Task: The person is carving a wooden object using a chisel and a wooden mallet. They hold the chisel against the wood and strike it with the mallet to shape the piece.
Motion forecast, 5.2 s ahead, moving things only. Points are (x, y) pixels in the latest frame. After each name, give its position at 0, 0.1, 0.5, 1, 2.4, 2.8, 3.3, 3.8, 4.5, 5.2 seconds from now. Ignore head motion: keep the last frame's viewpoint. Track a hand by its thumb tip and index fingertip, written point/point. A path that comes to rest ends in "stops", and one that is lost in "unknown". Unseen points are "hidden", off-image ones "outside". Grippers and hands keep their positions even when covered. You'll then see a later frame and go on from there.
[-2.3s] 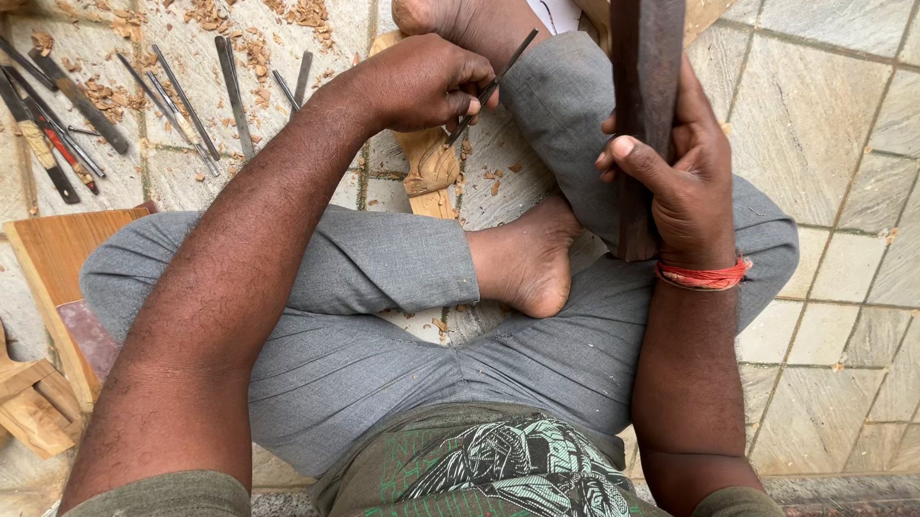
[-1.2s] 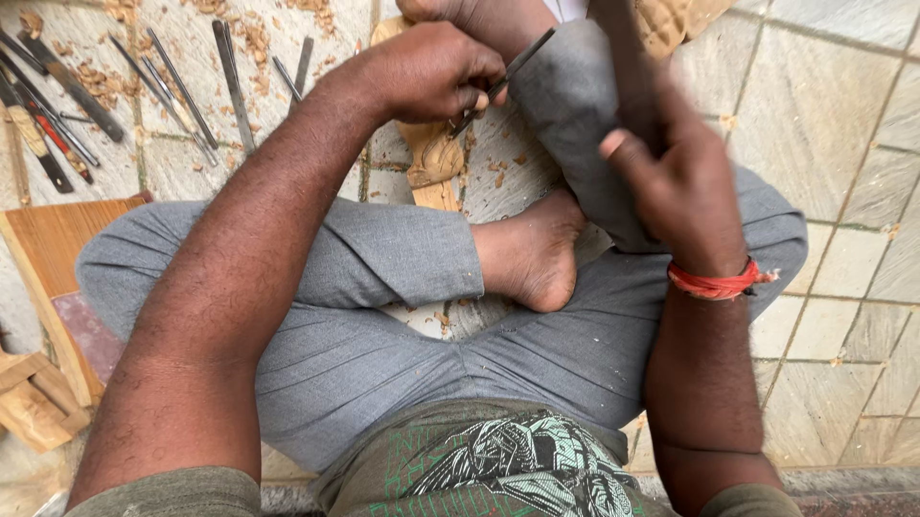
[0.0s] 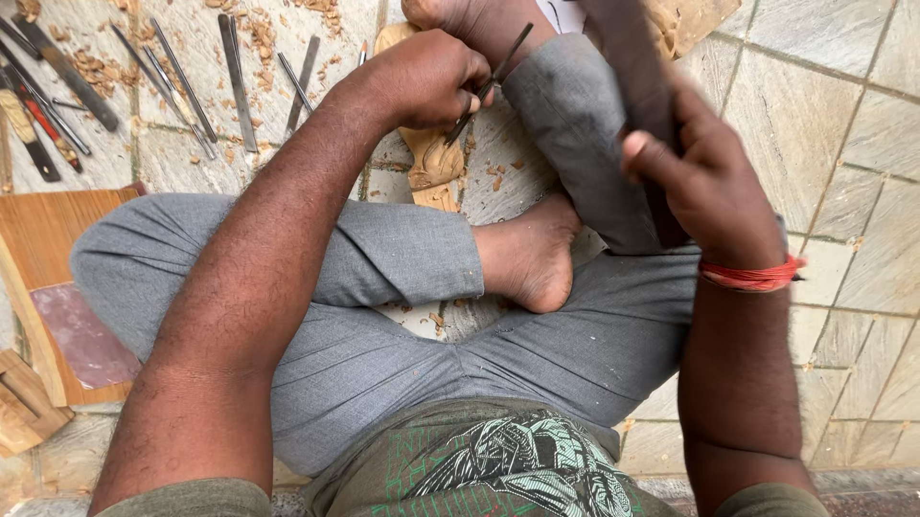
dark wooden mallet: (643, 93) (654, 87) (618, 74) (624, 78) (627, 75) (566, 74) (576, 59) (565, 82) (654, 82) (650, 70)
thin dark chisel: (490, 83) (490, 82) (487, 83) (481, 78) (472, 72) (465, 63) (451, 85) (458, 127) (269, 79) (270, 77)
left hand: (472, 104)/(479, 99) (474, 101)/(479, 96) (463, 100)/(477, 100) (460, 100)/(470, 99) (439, 106)/(447, 97) (435, 108)/(441, 102) (430, 124)/(434, 114) (437, 145)/(443, 132) (280, 110)/(263, 105) (284, 112)/(261, 103)
right hand: (625, 139)/(649, 60) (625, 123)/(670, 36) (596, 147)/(614, 64) (618, 134)/(628, 47) (605, 120)/(640, 12) (587, 150)/(593, 53) (592, 154)/(615, 45) (616, 184)/(635, 81) (644, 133)/(639, 106) (636, 120)/(635, 81)

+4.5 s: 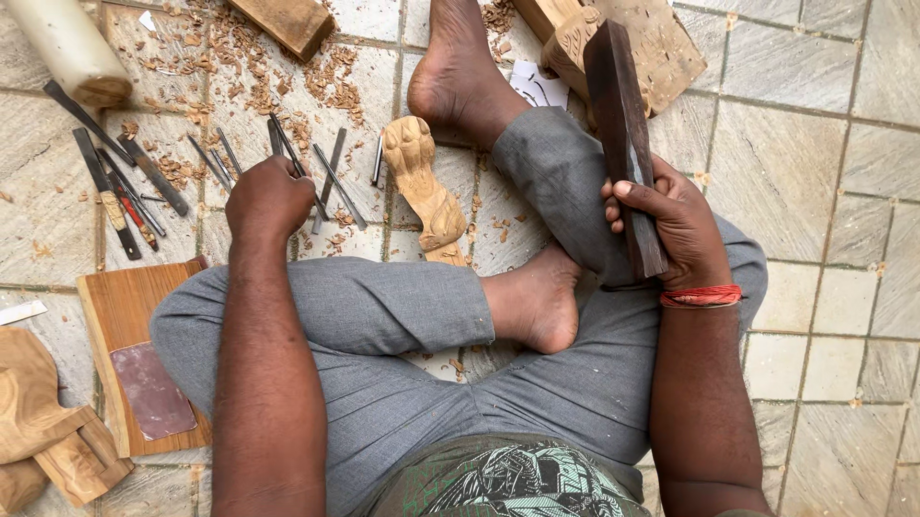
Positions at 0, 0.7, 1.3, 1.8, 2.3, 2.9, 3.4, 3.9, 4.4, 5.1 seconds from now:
dark wooden mallet: (622, 141) (617, 131) (585, 134) (570, 132) (572, 140) (580, 146) (589, 154) (567, 157) (561, 156) (571, 158)
slim steel gouge: (339, 185) (339, 185) (339, 185) (339, 185) (341, 192) (469, 155) (495, 142) (499, 144) (489, 142) (486, 148)
left hand: (307, 186)/(293, 183) (311, 187)/(292, 180) (320, 185)/(307, 183) (295, 183)/(286, 180) (364, 203)/(337, 204) (462, 179)/(460, 171) (475, 180)/(475, 162) (467, 181)/(467, 170) (461, 180)/(456, 168) (451, 186)/(448, 177)
right hand: (619, 185)/(615, 161) (608, 175)/(607, 140) (585, 179)/(585, 135) (576, 167)/(567, 124) (572, 174)/(567, 133) (575, 173)/(577, 124) (565, 188)/(610, 111) (550, 205)/(570, 125) (558, 203)/(574, 126) (568, 192)/(587, 166)

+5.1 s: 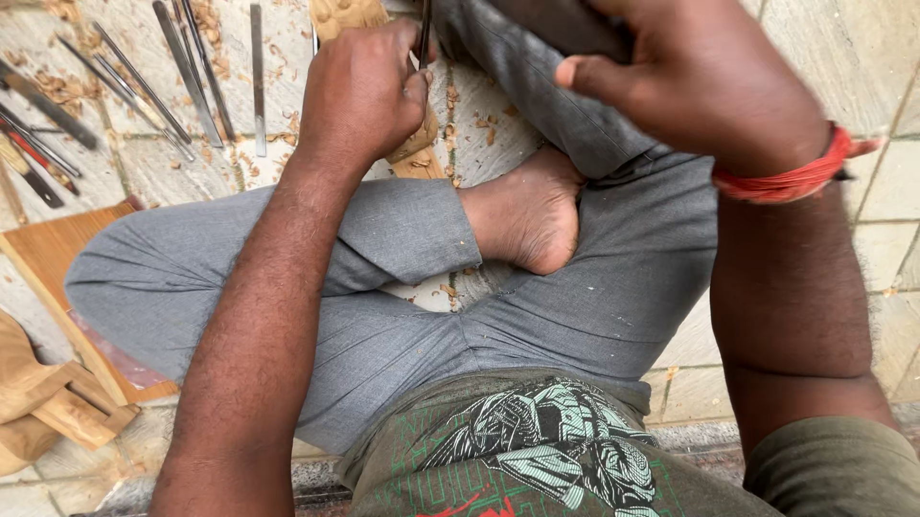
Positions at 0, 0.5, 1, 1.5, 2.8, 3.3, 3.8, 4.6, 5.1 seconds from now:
dark wooden mallet: (568, 22) (613, 36) (516, 59) (609, 84) (585, 67) (629, 66) (593, 69) (581, 64) (505, 81)
slim steel gouge: (425, 32) (426, 46) (415, 73) (414, 63) (433, 64) (435, 65) (431, 68) (421, 68) (397, 76)
left hand: (415, 77)/(408, 65) (416, 82)/(416, 68) (417, 111)/(411, 96) (422, 70)/(413, 44) (433, 90)/(426, 58) (430, 89)/(422, 55) (427, 94)/(420, 51) (425, 94)/(411, 55) (416, 110)/(398, 86)
right hand: (566, 78)/(593, 32) (585, 70)/(618, 56) (561, 129)/(544, 31) (574, 122)/(583, 24) (585, 118)/(605, 75) (581, 75)/(621, 81) (579, 111)/(598, 67) (556, 96)/(582, 68) (545, 144)/(522, 57)

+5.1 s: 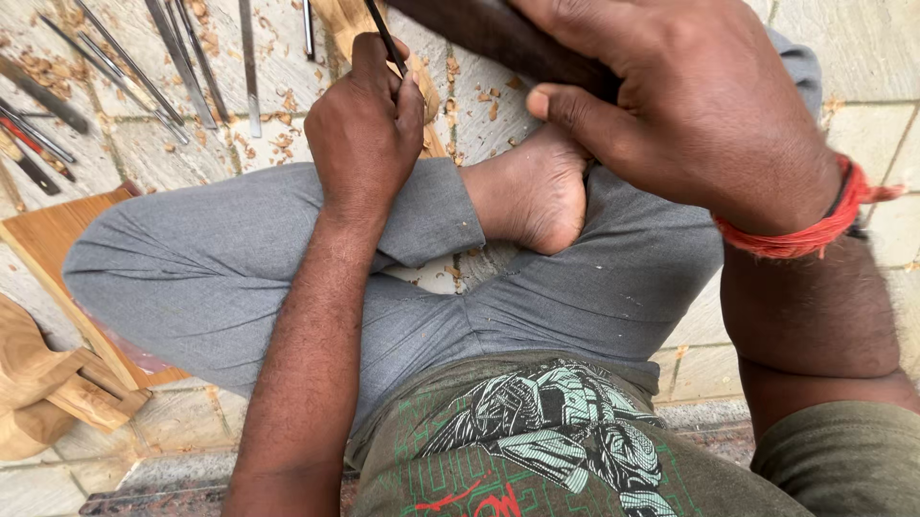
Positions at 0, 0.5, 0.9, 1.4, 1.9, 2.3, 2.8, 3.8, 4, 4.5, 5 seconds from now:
dark wooden mallet: (503, 36) (422, 30) outside outside outside outside outside outside outside outside outside
slim steel gouge: (387, 37) (371, 58) (260, 19) (188, 46) (183, 32) stops
wide flat steel chisel: (184, 63) (184, 63) (184, 63) (184, 63) (184, 63) (184, 63) (184, 63) outside outside outside outside
left hand: (410, 79)/(391, 52) (400, 81)/(366, 59) (309, 58)/(295, 33) (219, 57)/(179, 37) (272, 59)/(248, 63) (170, 44)/(167, 65) (216, 71)/(190, 70) outside outside (436, 3)/outside (433, 6)/outside
right hand: (547, 108)/(522, 8) (544, 132)/(491, 6) (687, 18)/outside outside outside outside outside outside (634, 8)/outside (633, 26)/outside (616, 54)/outside

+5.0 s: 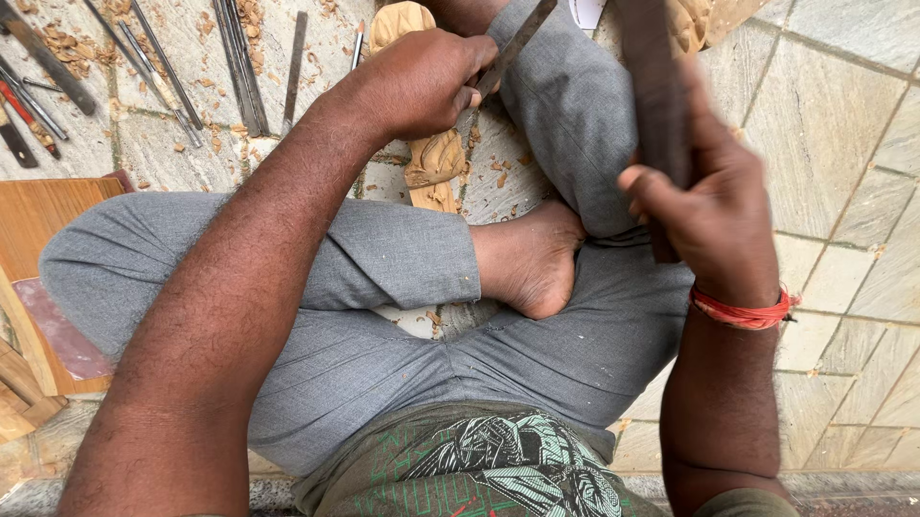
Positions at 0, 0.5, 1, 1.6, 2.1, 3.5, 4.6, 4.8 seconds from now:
dark wooden mallet: (657, 103) (628, 109) (654, 117) (689, 107) (616, 102) (655, 113) (607, 99) (584, 95)
wide flat steel chisel: (510, 50) (510, 63) (510, 67) (509, 68) (514, 68) (486, 85) (469, 84) (452, 82)
left hand: (474, 94)/(477, 74) (469, 95)/(472, 85) (466, 99)/(473, 85) (474, 101)/(473, 83) (463, 100)/(469, 84) (460, 112)/(460, 80) (444, 118)/(438, 99) (434, 125)/(427, 112)
right hand: (628, 177)/(683, 62) (625, 203)/(662, 92) (631, 187)/(678, 64) (636, 143)/(703, 41) (606, 175)/(634, 56) (631, 137)/(630, 97) (613, 158)/(602, 84) (613, 168)/(601, 64)

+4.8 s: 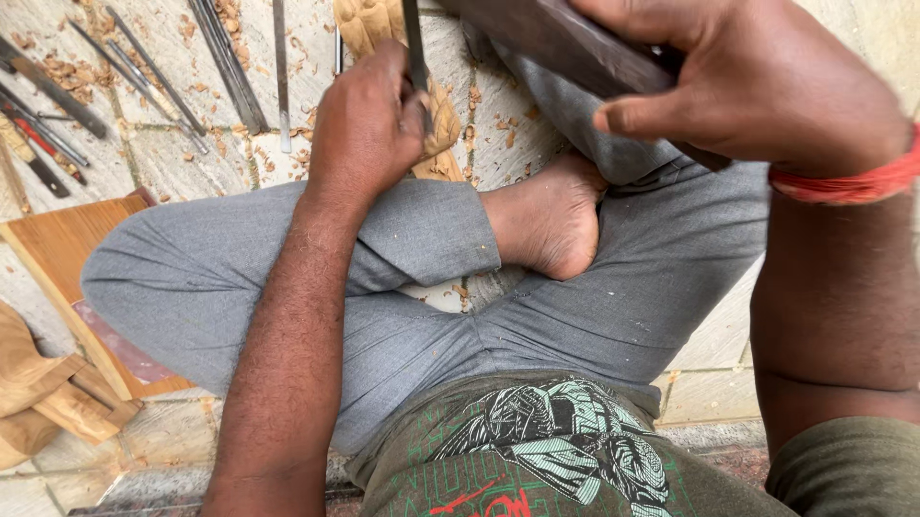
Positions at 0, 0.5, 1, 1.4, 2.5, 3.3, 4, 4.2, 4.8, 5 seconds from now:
dark wooden mallet: (561, 43) (735, 62) outside outside (308, 164) (261, 148) (282, 139) (300, 160) (315, 165) (347, 174)
carved wooden lion-paw leg: (437, 115) (437, 115) (457, 64) (439, 105) stops
wide flat steel chisel: (415, 55) (295, 43) (479, 70) (313, 37) (381, 91) (395, 79) (422, 98) (393, 83) (389, 88) (389, 89)
left hand: (418, 100)/(407, 88) (335, 71)/(333, 70) (492, 136)/(441, 93) (349, 69)/(350, 78) (415, 94)/(387, 88) (425, 88)/(396, 83) (424, 94)/(389, 83) (421, 90)/(389, 84) (416, 95)/(391, 88) (415, 99)/(386, 89)
right hand: (606, 123)/(575, 2) (712, 111)/(708, 50) (701, 71)/(698, 57) (712, 64)/(698, 35) (420, 220)/(324, 126) (368, 183)/(256, 115) (426, 187)/(339, 110) (397, 197)/(296, 137) (410, 201)/(315, 138) (454, 221)/(372, 150)

